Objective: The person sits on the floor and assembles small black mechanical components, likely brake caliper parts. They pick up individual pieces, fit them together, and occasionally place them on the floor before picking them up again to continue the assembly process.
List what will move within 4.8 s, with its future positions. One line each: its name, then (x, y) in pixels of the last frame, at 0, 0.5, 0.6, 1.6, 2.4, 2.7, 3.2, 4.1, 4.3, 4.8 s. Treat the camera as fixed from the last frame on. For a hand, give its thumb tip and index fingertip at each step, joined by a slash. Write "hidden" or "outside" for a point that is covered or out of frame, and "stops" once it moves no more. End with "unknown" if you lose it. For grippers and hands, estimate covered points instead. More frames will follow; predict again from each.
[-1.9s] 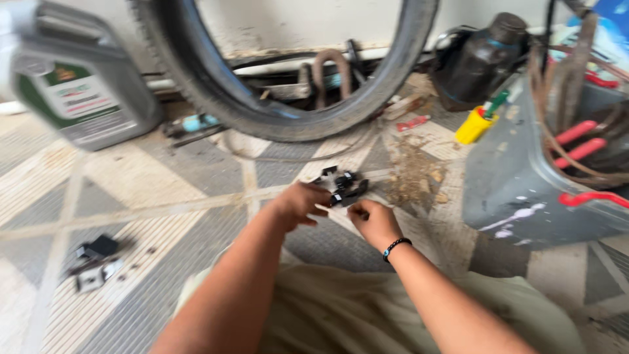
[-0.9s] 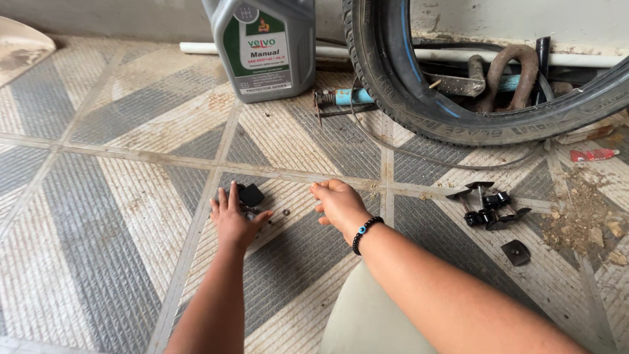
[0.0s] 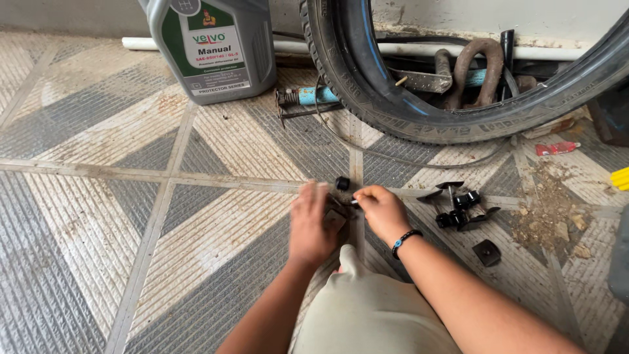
black round knob: (342, 183) (342, 183) (342, 183) (408, 174) (407, 185) (407, 185) (401, 184) (379, 151) (382, 146) (371, 135)
square metal plate: (337, 199) (386, 195) (385, 193) hidden (404, 213) stops
square metal plate: hidden (335, 219) (334, 218) hidden (385, 209) stops
left hand: (331, 227)/(321, 185) (307, 226)/(282, 201) (312, 220)/(288, 194) (332, 160)/(342, 157) (324, 147)/(350, 155) (369, 110)/(392, 130) (375, 132)/(404, 143) (373, 137)/(382, 146) (377, 133)/(393, 140) (365, 122)/(381, 126)
right hand: (357, 196)/(357, 196) (330, 241)/(318, 187) (330, 239)/(319, 184) (372, 217)/(375, 188) (416, 219)/(414, 212) (440, 221)/(449, 221) (401, 190)/(408, 181) (409, 177)/(412, 186) (388, 197)/(388, 202) (362, 202)/(367, 203)

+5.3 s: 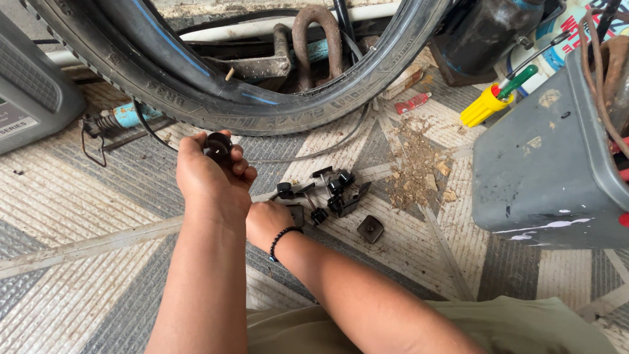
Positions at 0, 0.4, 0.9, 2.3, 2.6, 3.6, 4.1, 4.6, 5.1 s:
black round knob: (217, 147) (217, 147) (234, 151) (293, 204) (296, 207) (304, 215) hidden hidden hidden
long metal bolt: hidden hidden (283, 227) hidden hidden hidden hidden hidden (346, 181)
silver flat washer: hidden hidden (281, 241) (313, 235) (343, 220) hidden hidden hidden hidden
left hand: (201, 136)/(224, 135) (202, 136)/(223, 135) (220, 138)/(242, 140) (308, 175)/(305, 192) (338, 213)/(336, 219) (324, 197)/(325, 197) (332, 212)/(326, 200) (335, 215)/(329, 201) (334, 205)/(330, 190)
right hand: (248, 221)/(253, 224) (242, 226)/(252, 224) (286, 240)/(297, 246) (312, 232)/(320, 238) (348, 214)/(353, 224) (336, 200)/(340, 206) (336, 197)/(340, 210) (334, 200)/(348, 212) (353, 182)/(340, 197)

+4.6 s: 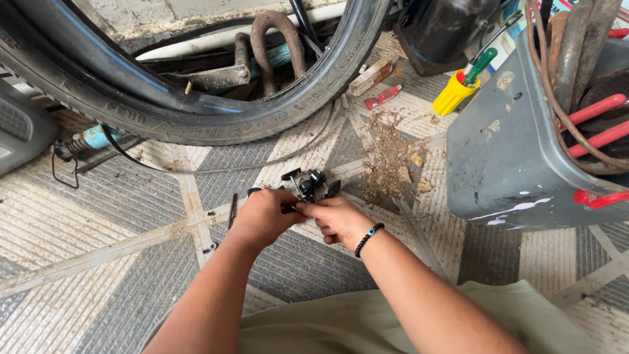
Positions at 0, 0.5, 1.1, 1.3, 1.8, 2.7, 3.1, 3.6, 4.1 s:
long metal bolt: hidden (311, 186) (315, 187) (313, 187) (317, 183) (310, 196) (308, 195) (304, 192) (299, 195)
left hand: (302, 221)/(296, 207) (299, 211)/(295, 197) (302, 207)/(297, 191) (302, 208)/(298, 192) (302, 207)/(296, 191) (298, 206)/(296, 190) (304, 206)/(300, 192) (291, 191)/(297, 187) (292, 192)/(288, 197)
right hand: (300, 207)/(316, 217) (318, 187)/(307, 202) (306, 198)/(305, 200) (308, 198)/(307, 201) (312, 193)/(313, 200) (318, 197)/(310, 193) (316, 198)/(311, 193) (315, 193)/(313, 192) (308, 196)/(309, 189)

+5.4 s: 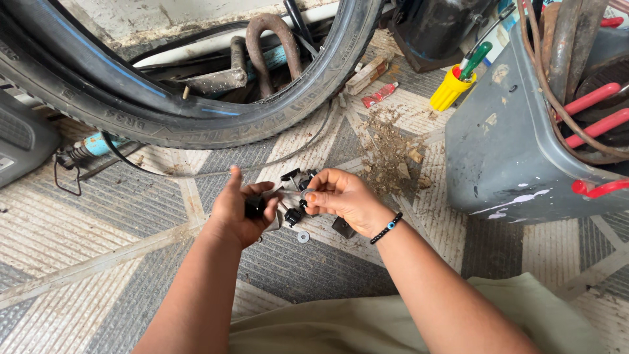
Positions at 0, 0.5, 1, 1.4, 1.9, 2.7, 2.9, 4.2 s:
black round knob: (255, 206) (255, 187) (267, 193) (285, 199) (290, 195) (226, 165) (229, 164) (283, 181)
square metal plate: hidden hidden hidden hidden hidden hidden (266, 230) (336, 184)
long metal bolt: (288, 193) (284, 188) (284, 191) (294, 203) (275, 189) (246, 168) (251, 169) (318, 184)
left hand: (231, 168)/(272, 186) (235, 161)/(268, 183) (261, 158)/(268, 189) (283, 170)/(288, 179) (287, 167)/(302, 189) (228, 158)/(223, 161) (229, 159)/(226, 163) (279, 180)/(294, 179)
right hand: (312, 196)/(311, 190) (319, 190)/(316, 182) (308, 199)/(307, 188) (291, 213)/(297, 201) (303, 195)/(308, 185) (276, 232)/(266, 216) (275, 239)/(267, 213) (353, 170)/(334, 183)

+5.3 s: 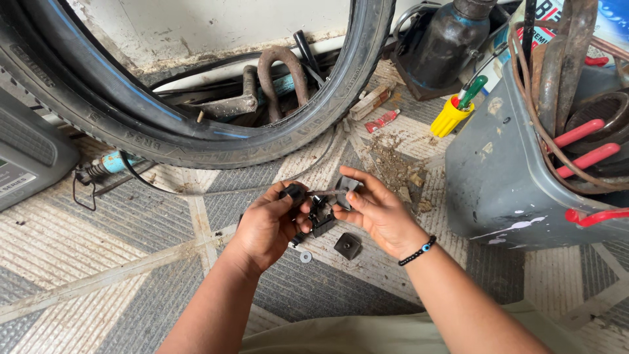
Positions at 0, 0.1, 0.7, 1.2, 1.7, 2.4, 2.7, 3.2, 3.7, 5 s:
black round knob: (293, 196) (294, 197) (299, 200) (303, 202) (296, 196) (293, 194) (293, 194) (292, 193) (292, 192) (274, 248)
square metal plate: (347, 192) (348, 191) (357, 198) (360, 203) (352, 197) (342, 196) (349, 192) (355, 197) hidden (318, 279)
long metal bolt: (322, 193) (325, 194) (333, 199) (336, 201) (329, 194) (326, 191) (327, 191) (326, 193) (327, 193) (296, 263)
left hand: (291, 195)/(302, 188) (293, 196)/(304, 189) (299, 202)/(309, 191) (304, 202)/(315, 194) (295, 196)/(307, 188) (294, 192)/(304, 188) (293, 193)/(305, 187) (295, 190)/(304, 188) (293, 189)/(305, 186) (261, 238)/(275, 250)
right hand: (349, 195)/(342, 172) (351, 202)/(343, 171) (361, 197)/(345, 188) (380, 171)/(345, 203) (374, 183)/(349, 193) (364, 207)/(354, 178) (384, 184)/(367, 178) (364, 203)/(363, 171) (367, 209)/(357, 167) (313, 261)/(317, 276)

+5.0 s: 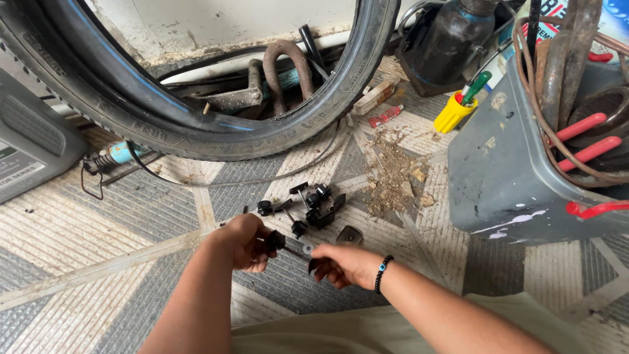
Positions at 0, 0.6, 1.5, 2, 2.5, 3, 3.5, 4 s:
black round knob: (274, 240) (286, 249) (286, 249) (286, 249) (286, 249) (286, 249) (286, 249) hidden
silver flat washer: (308, 249) (308, 249) hidden hidden hidden hidden hidden (350, 217)
left hand: (262, 230)/(275, 242) (231, 209)/(232, 216) (248, 215)/(235, 223) (326, 217)/(314, 211) (263, 209)/(266, 184) (263, 209)/(259, 202) (279, 195)/(278, 196) (336, 218)/(337, 225)
right hand: (313, 253)/(316, 268) (314, 250)/(328, 251) (332, 220)/(335, 223) (331, 209)/(325, 212) (329, 239)/(322, 228) (306, 252)/(316, 238) (310, 240)/(319, 234) (345, 218)/(351, 221)

